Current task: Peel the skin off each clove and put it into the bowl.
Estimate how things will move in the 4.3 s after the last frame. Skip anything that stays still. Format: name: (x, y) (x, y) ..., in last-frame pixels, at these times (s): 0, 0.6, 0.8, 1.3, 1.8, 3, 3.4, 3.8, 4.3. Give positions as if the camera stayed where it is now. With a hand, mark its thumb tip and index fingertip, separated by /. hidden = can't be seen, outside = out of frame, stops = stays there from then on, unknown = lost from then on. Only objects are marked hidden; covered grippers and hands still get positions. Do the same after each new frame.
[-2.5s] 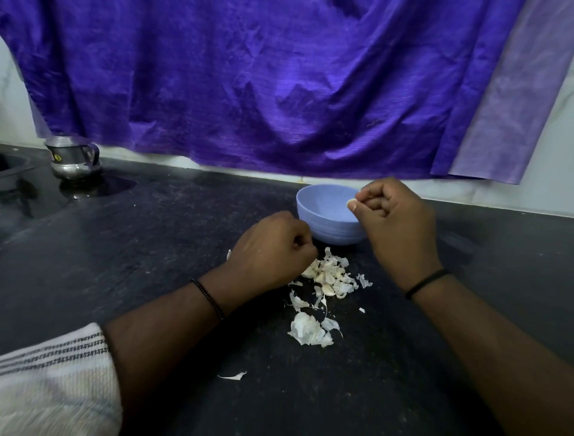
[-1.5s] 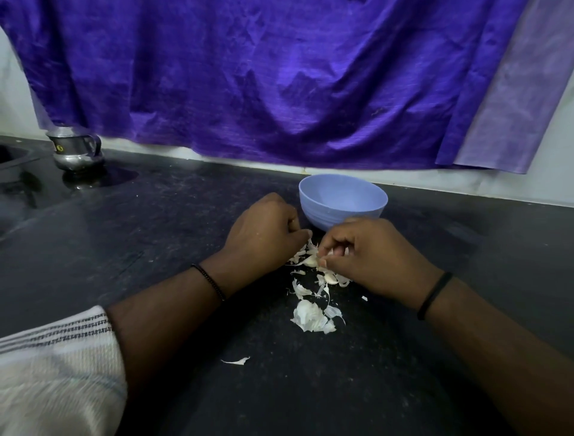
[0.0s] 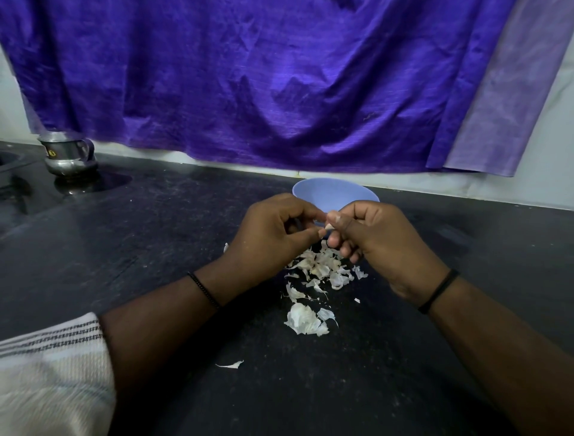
garlic clove: (329, 226) (321, 229) (321, 230) (321, 230) (319, 231) (328, 230) (319, 223) (322, 224) (328, 224)
left hand: (322, 231)/(322, 217) (315, 229)/(312, 237) (315, 231)/(310, 240) (321, 230)/(315, 241) (321, 235)/(303, 245) (321, 230)/(318, 228) (310, 221)/(310, 227) (311, 226)/(312, 222) (317, 227)/(320, 228)
right hand: (329, 214)/(328, 231) (319, 229)/(317, 237) (324, 228)/(324, 243) (324, 223)/(321, 244) (321, 226)/(319, 244) (331, 215)/(322, 249) (327, 229)/(324, 224) (326, 226)/(324, 224) (322, 234)/(329, 222)

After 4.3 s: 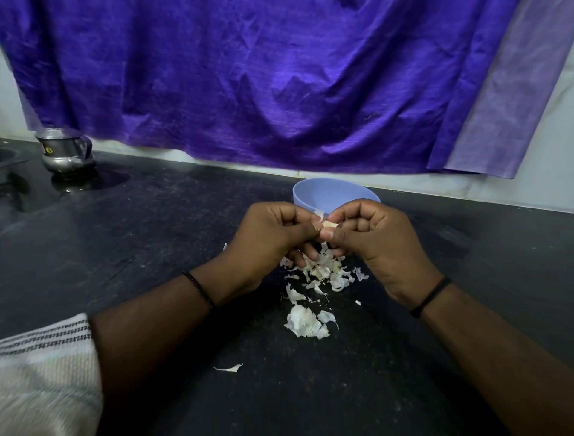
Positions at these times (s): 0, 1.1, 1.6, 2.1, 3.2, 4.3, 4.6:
left hand: (318, 228)/(321, 229) (315, 227)/(316, 235) (322, 230)/(321, 228) (320, 226)/(321, 229) (325, 228)/(327, 229) (320, 222)/(326, 222) (329, 232)/(328, 226)
right hand: (323, 235)/(330, 223) (328, 223)/(324, 230) (328, 215)/(323, 230) (325, 218)/(325, 232) (325, 213)/(321, 232) (333, 213)/(320, 224) (332, 217)/(320, 233)

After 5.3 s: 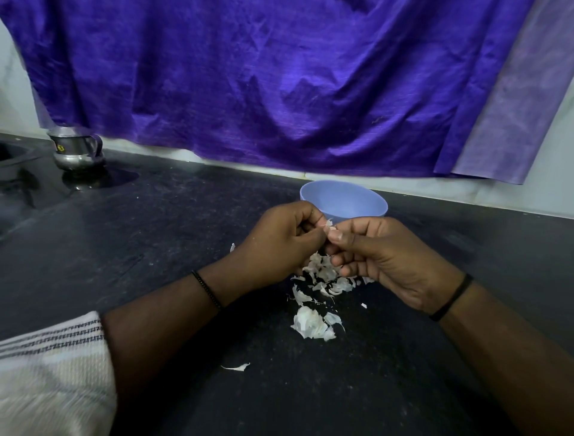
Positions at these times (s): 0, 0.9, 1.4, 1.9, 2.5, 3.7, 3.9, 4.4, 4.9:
garlic clove: (331, 229) (332, 234) (333, 234) (332, 238) (334, 243) (335, 233) (333, 233) (337, 233) (332, 237)
left hand: (324, 229)/(323, 235) (311, 210)/(311, 219) (324, 230)/(326, 228) (320, 235)/(324, 239) (323, 232)/(325, 238) (321, 233)/(322, 236) (316, 234)/(318, 239) (326, 224)/(327, 225) (326, 235)/(324, 231)
right hand: (330, 236)/(320, 240) (334, 235)/(324, 245) (335, 233)/(327, 246) (335, 234)/(324, 252) (333, 243)/(329, 256) (334, 237)/(338, 249) (335, 238)/(341, 249) (335, 234)/(338, 249) (327, 244)/(330, 249)

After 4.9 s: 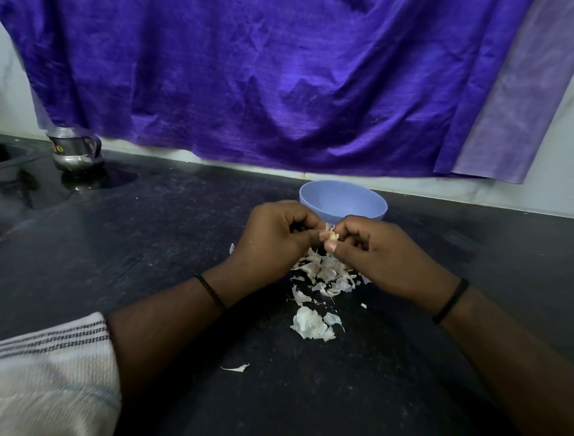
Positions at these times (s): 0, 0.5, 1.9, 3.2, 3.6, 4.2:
left hand: (326, 235)/(323, 231) (322, 230)/(323, 235) (323, 239)/(323, 240) (307, 217)/(317, 229) (315, 221)/(296, 241) (303, 211)/(309, 210)
right hand: (326, 244)/(330, 249) (328, 244)/(328, 248) (327, 242)/(334, 249) (338, 232)/(334, 233) (338, 235)/(335, 238) (338, 236)/(336, 238)

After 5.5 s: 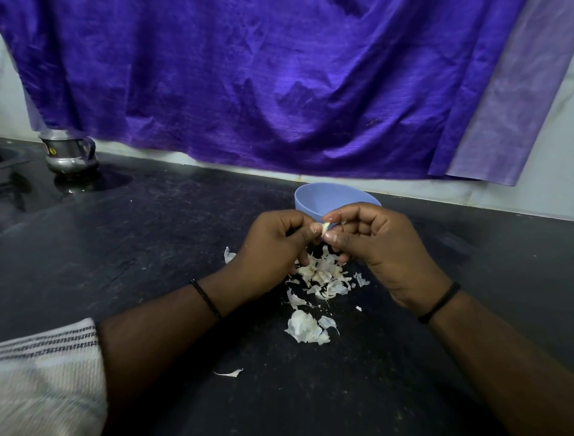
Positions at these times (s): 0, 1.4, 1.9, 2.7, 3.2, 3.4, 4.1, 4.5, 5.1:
left hand: (313, 227)/(317, 239) (319, 235)/(317, 238) (315, 225)/(313, 231) (320, 227)/(321, 221) (321, 229)/(323, 219) (325, 231)/(324, 219) (321, 227)/(320, 229) (318, 230)/(319, 234) (315, 226)/(316, 231)
right hand: (327, 238)/(325, 222) (328, 237)/(324, 229) (335, 224)/(324, 216) (335, 223)/(324, 225) (335, 215)/(324, 230) (333, 216)/(326, 233) (327, 229)/(326, 225) (326, 232)/(327, 228) (329, 229)/(323, 221)

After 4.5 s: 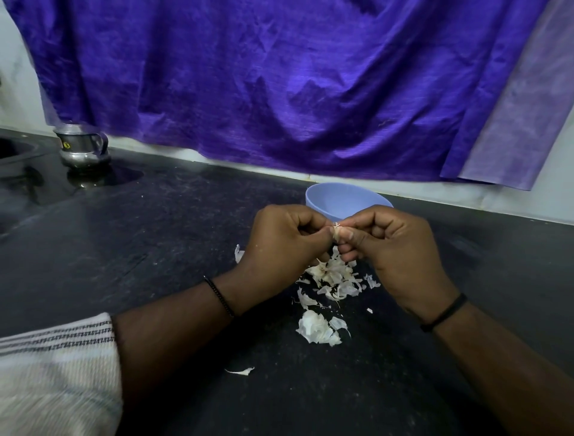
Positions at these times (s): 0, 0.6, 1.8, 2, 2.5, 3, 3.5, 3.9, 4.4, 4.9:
garlic clove: (336, 231) (336, 226) (339, 221) (339, 224) (339, 228) (340, 230) (334, 232) (336, 226) (340, 219) (355, 211)
left hand: (331, 230)/(332, 234) (327, 225)/(328, 231) (323, 220)/(325, 225) (330, 223)/(328, 220) (323, 225)/(328, 232) (328, 228)/(330, 234) (325, 230)/(327, 236) (322, 226)/(326, 231) (323, 225)/(324, 234) (326, 230)/(324, 240)
right hand: (338, 232)/(339, 229) (341, 229)/(336, 221) (345, 227)/(335, 218) (343, 229)/(337, 217) (339, 238)/(340, 222) (338, 238)/(338, 224) (334, 237)/(335, 226) (339, 233)/(335, 216) (345, 223)/(337, 217) (356, 214)/(347, 201)

